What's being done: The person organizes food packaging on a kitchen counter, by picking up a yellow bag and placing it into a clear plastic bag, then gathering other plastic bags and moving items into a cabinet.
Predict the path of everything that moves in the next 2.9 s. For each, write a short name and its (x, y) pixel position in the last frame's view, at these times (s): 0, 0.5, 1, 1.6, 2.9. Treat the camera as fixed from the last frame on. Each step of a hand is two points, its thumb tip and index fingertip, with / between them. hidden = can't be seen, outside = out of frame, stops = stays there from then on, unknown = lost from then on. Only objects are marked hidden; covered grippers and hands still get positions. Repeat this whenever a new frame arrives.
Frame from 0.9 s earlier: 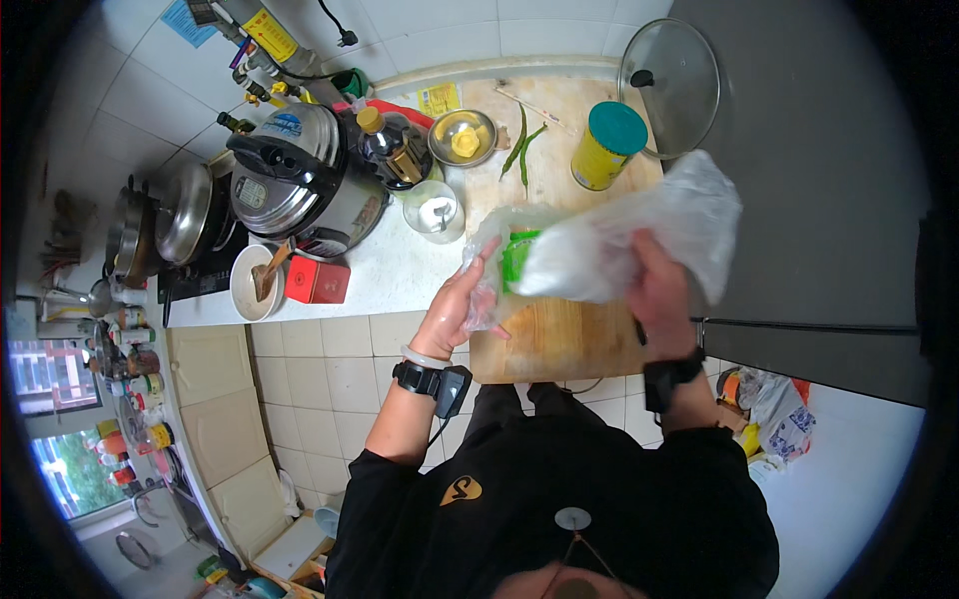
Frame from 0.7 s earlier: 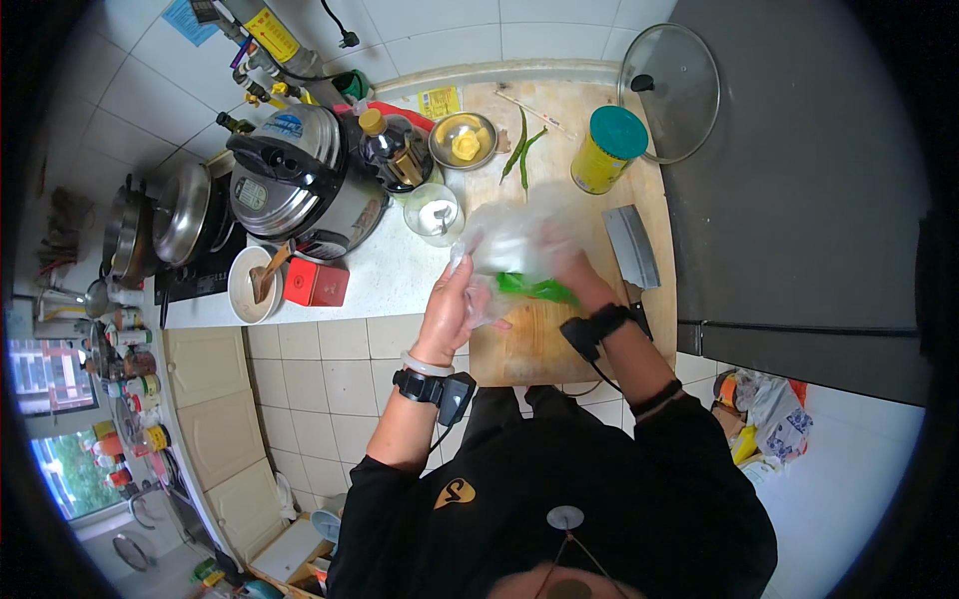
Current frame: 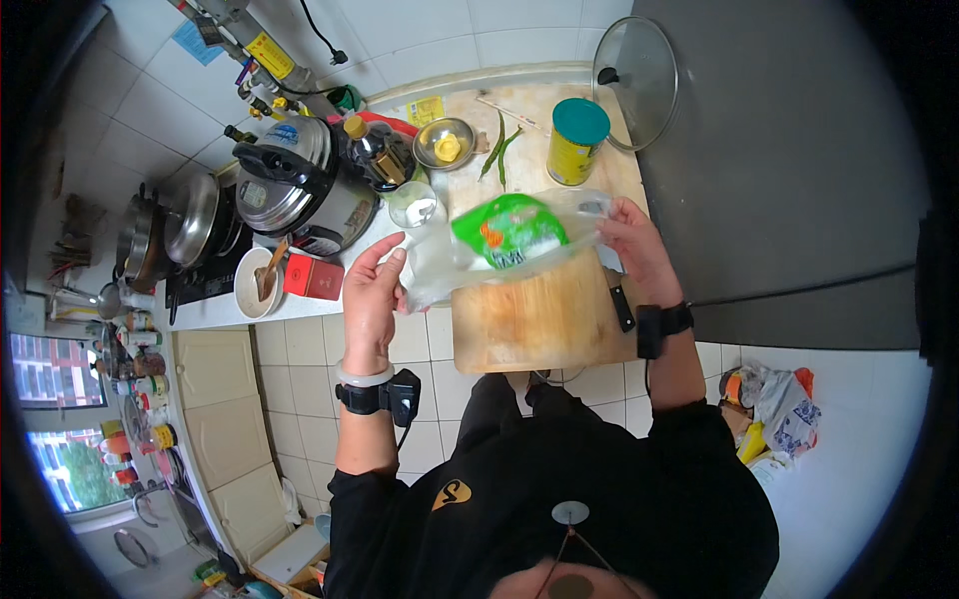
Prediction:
clear plastic bag: (494, 252) (541, 316) (559, 393) (527, 296) (623, 377)
green food packet: (509, 231) (541, 325) (553, 405) (522, 285) (618, 386)
left hand: (401, 251)/(406, 238) (473, 302)/(484, 253) (569, 356)/(587, 263) (490, 288)/(492, 271) (557, 364)/(548, 362)
right hand: (602, 222)/(603, 217) (645, 287)/(625, 279) (568, 371)/(549, 338) (619, 271)/(628, 279) (705, 362)/(710, 370)

